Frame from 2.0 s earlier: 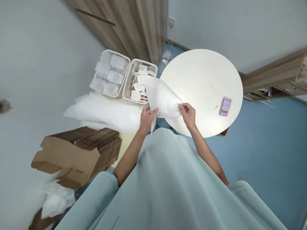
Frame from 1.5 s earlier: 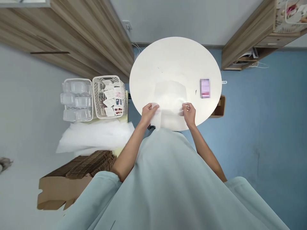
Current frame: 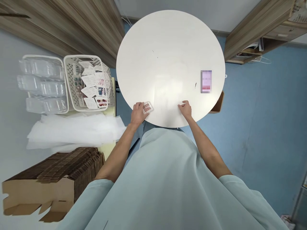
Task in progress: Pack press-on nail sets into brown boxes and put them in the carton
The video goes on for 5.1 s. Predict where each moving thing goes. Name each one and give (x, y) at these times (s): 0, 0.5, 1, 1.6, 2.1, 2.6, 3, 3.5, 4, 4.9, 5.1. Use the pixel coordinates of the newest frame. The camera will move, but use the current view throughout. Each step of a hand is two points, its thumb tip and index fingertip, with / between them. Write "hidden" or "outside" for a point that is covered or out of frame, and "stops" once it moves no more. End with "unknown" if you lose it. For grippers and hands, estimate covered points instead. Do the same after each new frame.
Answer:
white foam wrapping sheet: (167, 102) (169, 100) (169, 99) (164, 98) (163, 100) (163, 100) (163, 101) (164, 101) (164, 103) (162, 97) (162, 94)
clear case of press-on nails: (148, 107) (167, 107) (167, 108) (162, 108) hidden hidden hidden hidden hidden hidden hidden
left hand: (148, 113)/(146, 103) (164, 113)/(168, 104) (164, 113)/(167, 104) (158, 106)/(158, 105) (158, 107)/(158, 108) (157, 108)/(157, 109) (157, 108)/(159, 104) (165, 113)/(167, 111) (158, 116)/(166, 111) (161, 108)/(160, 102) (161, 104)/(160, 103)
right hand: (179, 105)/(182, 103) (183, 104)/(184, 102) (180, 113)/(180, 114) (163, 111)/(163, 113) (161, 112)/(161, 113) (166, 108)/(167, 109) (166, 109)/(167, 110) (167, 109)/(170, 110) (171, 112)/(169, 110) (167, 104)/(168, 103) (167, 102)/(168, 102)

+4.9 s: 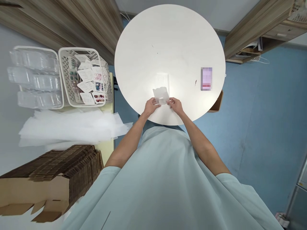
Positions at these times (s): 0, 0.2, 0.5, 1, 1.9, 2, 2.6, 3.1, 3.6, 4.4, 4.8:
white foam wrapping sheet: (162, 94) (161, 91) (164, 91) (164, 90) (164, 97) (164, 97) (166, 94) (164, 95) (165, 95) (160, 106) (162, 113)
left hand: (161, 105)/(160, 99) (160, 101)/(159, 100) (160, 99)/(159, 99) (160, 100)/(163, 95) (160, 104)/(161, 100) (161, 102)/(160, 99) (163, 97)/(164, 98) (163, 99)/(159, 95) (161, 98)/(159, 95) (156, 109)/(154, 105) (158, 115)/(157, 111)
right hand: (167, 101)/(167, 100) (167, 99)/(167, 99) (167, 100)/(168, 100) (167, 104)/(164, 99) (168, 99)/(166, 98) (168, 97)/(166, 97) (168, 99)/(167, 98) (168, 99)/(168, 98) (169, 97)/(171, 95) (165, 107)/(164, 105) (166, 115)/(166, 112)

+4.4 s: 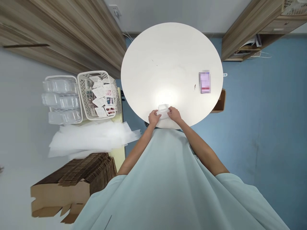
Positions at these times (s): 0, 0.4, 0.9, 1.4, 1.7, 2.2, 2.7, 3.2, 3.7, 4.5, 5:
white foam wrapping sheet: (163, 112) (166, 118) (171, 122) (180, 131) (186, 135) (195, 120) (197, 113) stops
brown cardboard mailer box: hidden hidden hidden hidden hidden hidden hidden hidden hidden (89, 197) (93, 189)
left hand: (160, 115)/(158, 111) (163, 120)/(161, 117) (168, 123)/(166, 120) (177, 132)/(175, 128) (184, 136)/(181, 126) (191, 121)/(189, 112) (193, 114)/(193, 109) (183, 115)/(181, 110) (136, 154)/(134, 149) (85, 198)/(92, 190) (87, 193)/(94, 186)
right hand: (168, 112)/(167, 110) (170, 120)/(170, 117) (175, 123)/(175, 120) (185, 131)/(182, 126) (192, 135)/(188, 129) (200, 120)/(196, 115) (200, 111)/(197, 108) (199, 108)/(197, 103) (145, 140)/(143, 136) (81, 196)/(82, 193) (97, 188)/(102, 183)

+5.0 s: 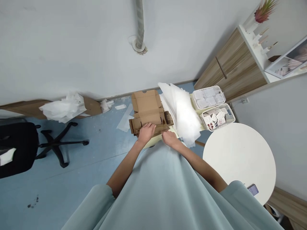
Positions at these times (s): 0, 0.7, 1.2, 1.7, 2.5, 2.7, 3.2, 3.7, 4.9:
brown cardboard mailer box: (157, 130) (156, 119) (217, 147) (226, 165) (221, 162) stops
left hand: (155, 127)/(155, 128) (145, 133)/(155, 128) (205, 161)/(221, 164) (220, 171)/(223, 175) (208, 159)/(212, 159) (211, 160)/(210, 162) (213, 159)/(217, 154) (214, 157)/(214, 156) (213, 160)/(211, 159)
right hand: (164, 136)/(162, 136) (161, 142)/(161, 131) (239, 173)/(228, 169) (235, 189)/(231, 188) (227, 170)/(231, 169) (223, 168)/(230, 167) (215, 172)/(226, 167) stops

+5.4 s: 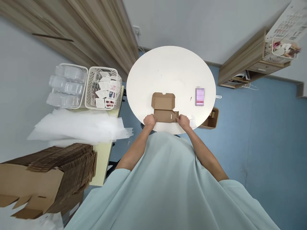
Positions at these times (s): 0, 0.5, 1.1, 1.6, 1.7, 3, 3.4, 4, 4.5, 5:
white foam wrapping sheet: (192, 121) (192, 121) (192, 121) (189, 123) (189, 123) (163, 117) (163, 117) stops
left hand: (154, 119)/(154, 119) (154, 118)/(154, 119) (155, 120)/(154, 120) (173, 118)/(172, 118) (175, 120)/(174, 119) (159, 119)/(160, 112) (160, 120)/(160, 113) (161, 119)/(162, 113) (150, 107)/(145, 101) (155, 108)/(149, 99)
right hand: (178, 118)/(178, 119) (171, 116)/(172, 116) (172, 117)/(173, 119) (189, 124)/(196, 120) (189, 124)/(196, 120) unknown

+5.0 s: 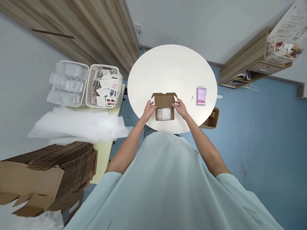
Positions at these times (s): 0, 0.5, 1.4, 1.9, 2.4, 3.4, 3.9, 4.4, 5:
brown cardboard mailer box: (165, 107) (166, 116) (166, 119) (165, 119) (166, 119) (168, 120) (169, 121) (168, 121) (172, 125)
left hand: (156, 106)/(150, 98) (160, 119)/(155, 108) (156, 128)/(156, 119) (157, 129)/(159, 122) (157, 125)/(159, 123) (159, 119)/(159, 120) (161, 122)/(159, 118) (161, 123)/(159, 118) (168, 132)/(166, 129)
right hand: (172, 103)/(176, 97) (174, 119)/(176, 109) (177, 128)/(177, 120) (175, 128)/(174, 125) (175, 125)/(174, 124) (178, 119)/(177, 120) (177, 122)/(177, 118) (177, 122)/(177, 118) (182, 129)/(180, 127)

